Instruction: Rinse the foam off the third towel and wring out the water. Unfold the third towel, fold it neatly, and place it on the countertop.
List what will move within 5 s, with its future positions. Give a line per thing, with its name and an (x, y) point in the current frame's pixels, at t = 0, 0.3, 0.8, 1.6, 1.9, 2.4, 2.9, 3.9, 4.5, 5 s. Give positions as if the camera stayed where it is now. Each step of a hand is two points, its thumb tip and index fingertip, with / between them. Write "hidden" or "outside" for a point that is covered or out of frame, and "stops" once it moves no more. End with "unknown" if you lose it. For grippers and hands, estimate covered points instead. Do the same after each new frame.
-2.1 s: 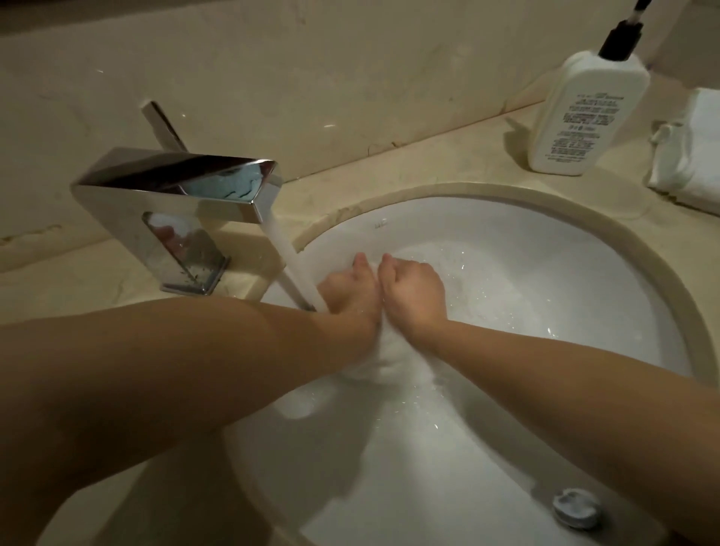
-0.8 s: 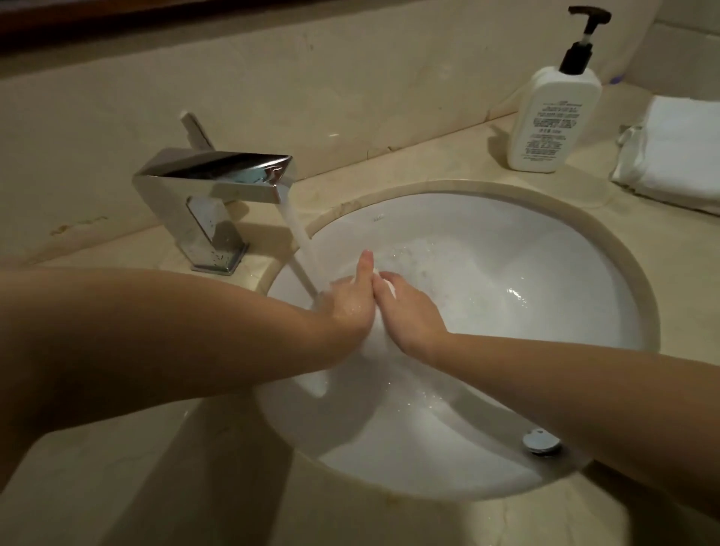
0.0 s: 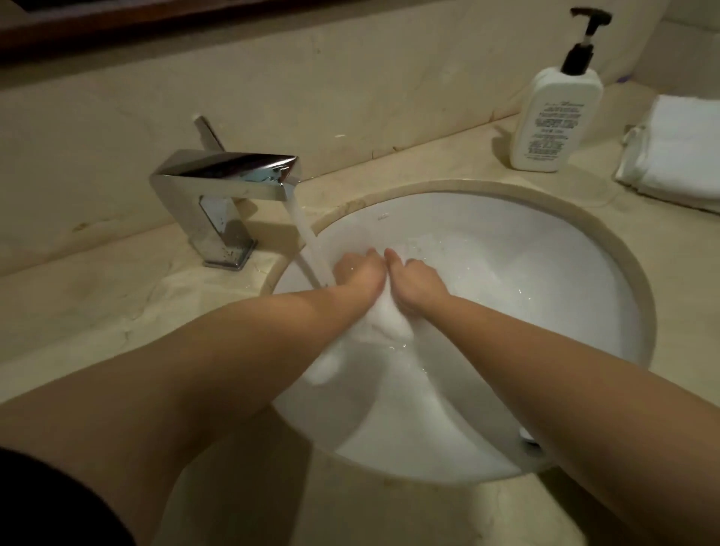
wet white towel: (382, 317) (374, 296) (341, 292) (333, 285) (334, 286) (360, 276) (376, 291) (367, 302) (405, 286) (444, 279)
chrome faucet lever: (208, 134) (208, 134) (208, 134) (204, 135) (195, 136) stops
right hand: (391, 248)/(402, 270) (389, 227)/(399, 243) (353, 206)/(347, 241) (209, 60)/(202, 137) (205, 62)/(194, 133) (384, 196)/(363, 234) (391, 237)/(391, 252) (368, 240)/(366, 248) (414, 194)/(409, 218) (445, 88)/(438, 128)

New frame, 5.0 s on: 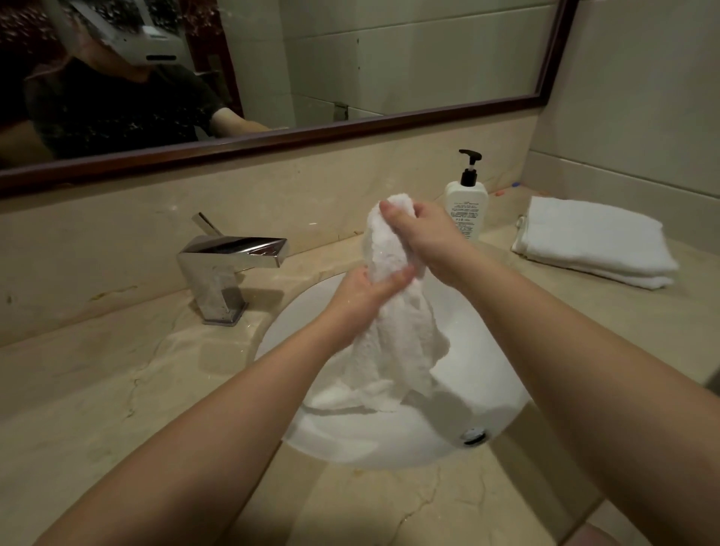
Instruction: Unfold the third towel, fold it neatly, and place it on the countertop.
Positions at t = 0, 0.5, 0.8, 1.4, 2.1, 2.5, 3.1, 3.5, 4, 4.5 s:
wet white towel: (391, 317) (383, 339) (395, 340) (384, 330) (392, 323) (421, 316) (426, 297) (399, 320) (393, 344) (384, 372)
left hand: (416, 265)/(410, 275) (381, 238)/(405, 262) (420, 270)/(429, 288) (383, 244)/(420, 280) (431, 205)/(446, 277) (419, 323)/(424, 293) (446, 218)/(456, 228) (408, 220)/(400, 234) (366, 238)/(414, 267) (398, 277)/(385, 285)
right hand: (379, 200)/(378, 221) (399, 268)/(393, 282) (418, 209)/(403, 241) (398, 239)/(384, 257) (396, 269)/(396, 268) (418, 235)/(425, 242) (469, 210)/(420, 240) (407, 235)/(360, 269) (386, 283)/(362, 295) (383, 274)/(376, 322)

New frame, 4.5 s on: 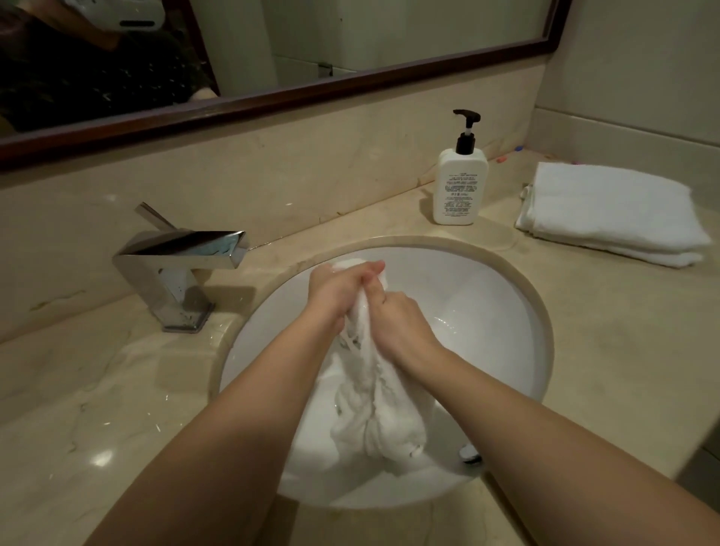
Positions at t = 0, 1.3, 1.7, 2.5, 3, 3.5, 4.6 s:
wet white towel: (371, 377) (379, 382) (374, 356) (380, 376) (381, 368) (384, 338) (394, 324)
left hand: (384, 267)/(369, 275) (372, 262)/(370, 267) (352, 231)/(368, 244) (376, 249)/(386, 237) (372, 235)/(386, 258) (420, 284)/(427, 309) (373, 238)/(380, 253)
right hand: (365, 267)/(360, 320) (372, 273)/(369, 322) (359, 297)/(352, 309) (376, 264)/(360, 317) (377, 265)/(381, 317) (412, 232)/(389, 283) (379, 296)/(365, 313)

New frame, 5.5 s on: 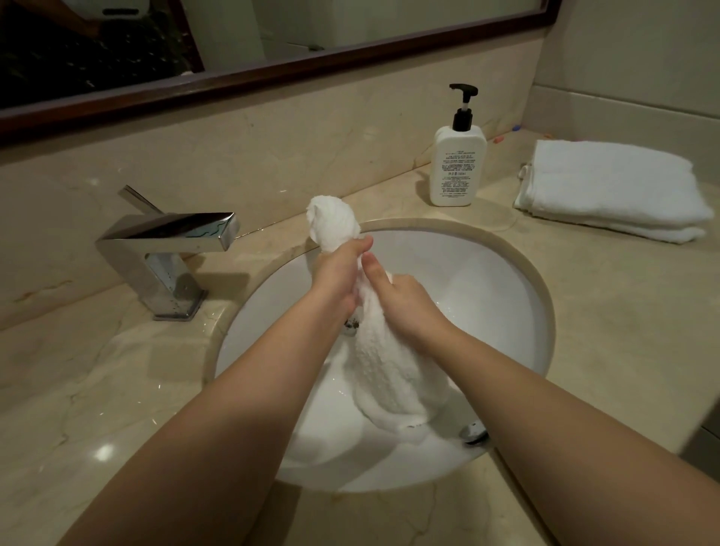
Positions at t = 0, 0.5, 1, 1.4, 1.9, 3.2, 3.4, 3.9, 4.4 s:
wet white towel: (377, 326) (383, 312) (367, 313) (366, 314) (394, 320) (362, 274) (369, 281) (364, 278) (356, 288)
left hand: (373, 241)/(371, 248) (353, 209)/(382, 213) (375, 227)/(369, 238) (372, 235)/(365, 246) (402, 224)/(434, 270) (375, 216)/(380, 245) (343, 226)/(373, 237) (354, 214)/(381, 225) (378, 256)/(377, 267)
right hand: (360, 256)/(362, 305) (373, 265)/(355, 284) (386, 239)/(360, 276) (386, 245)/(367, 286) (409, 240)/(394, 284) (337, 286)/(347, 290) (358, 272)/(358, 287) (363, 239)/(337, 281) (356, 260)/(366, 299)

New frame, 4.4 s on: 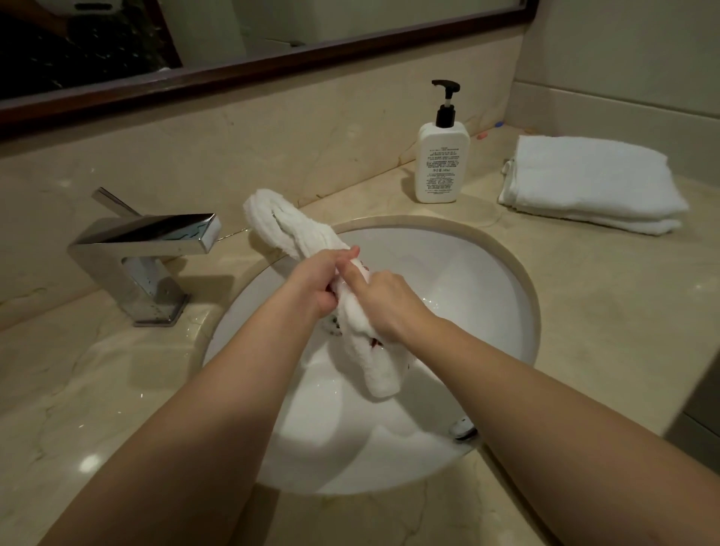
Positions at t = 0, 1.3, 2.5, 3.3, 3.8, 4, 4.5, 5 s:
wet white towel: (343, 287) (352, 275) (357, 263) (344, 257) (342, 252) (339, 247) (337, 256) (341, 256)
left hand: (364, 254)/(364, 266) (362, 230)/(364, 236) (389, 258)/(404, 269) (375, 253)/(377, 265) (363, 225)/(376, 238) (372, 244)/(376, 256) (371, 247)/(374, 261) (365, 236)/(376, 251)
right hand: (342, 260)/(354, 298) (366, 234)/(347, 278) (420, 237)/(406, 254) (339, 281)/(341, 303) (361, 225)/(335, 285) (372, 240)/(357, 287) (345, 262)/(350, 305) (364, 231)/(331, 295)

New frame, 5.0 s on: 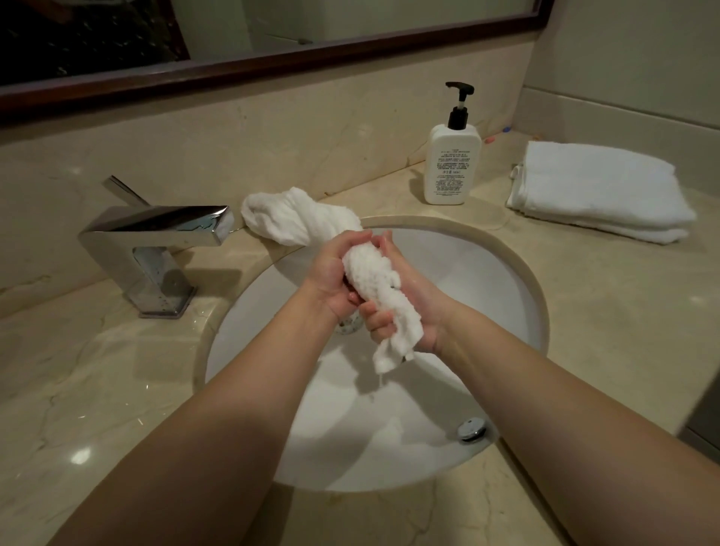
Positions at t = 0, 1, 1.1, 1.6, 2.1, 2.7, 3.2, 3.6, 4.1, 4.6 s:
wet white towel: (351, 253) (339, 254) (334, 251) (341, 234) (334, 229) (330, 232) (340, 240) (331, 230) (322, 234) (323, 243)
left hand: (375, 235)/(387, 250) (382, 246)/(375, 265) (384, 238)/(381, 267) (381, 236)/(384, 240) (385, 245)/(373, 247) (380, 240)/(370, 252) (357, 210)/(386, 238) (375, 237)/(379, 249) (369, 249)/(372, 259) (302, 209)/(324, 220)
right hand: (376, 229)/(341, 292) (380, 253)/(372, 311) (383, 252)/(376, 309) (414, 246)/(378, 291) (379, 246)/(357, 288) (382, 246)/(372, 300) (366, 258)/(345, 292) (372, 242)/(360, 299) (375, 253)/(373, 303) (377, 269)/(375, 282)

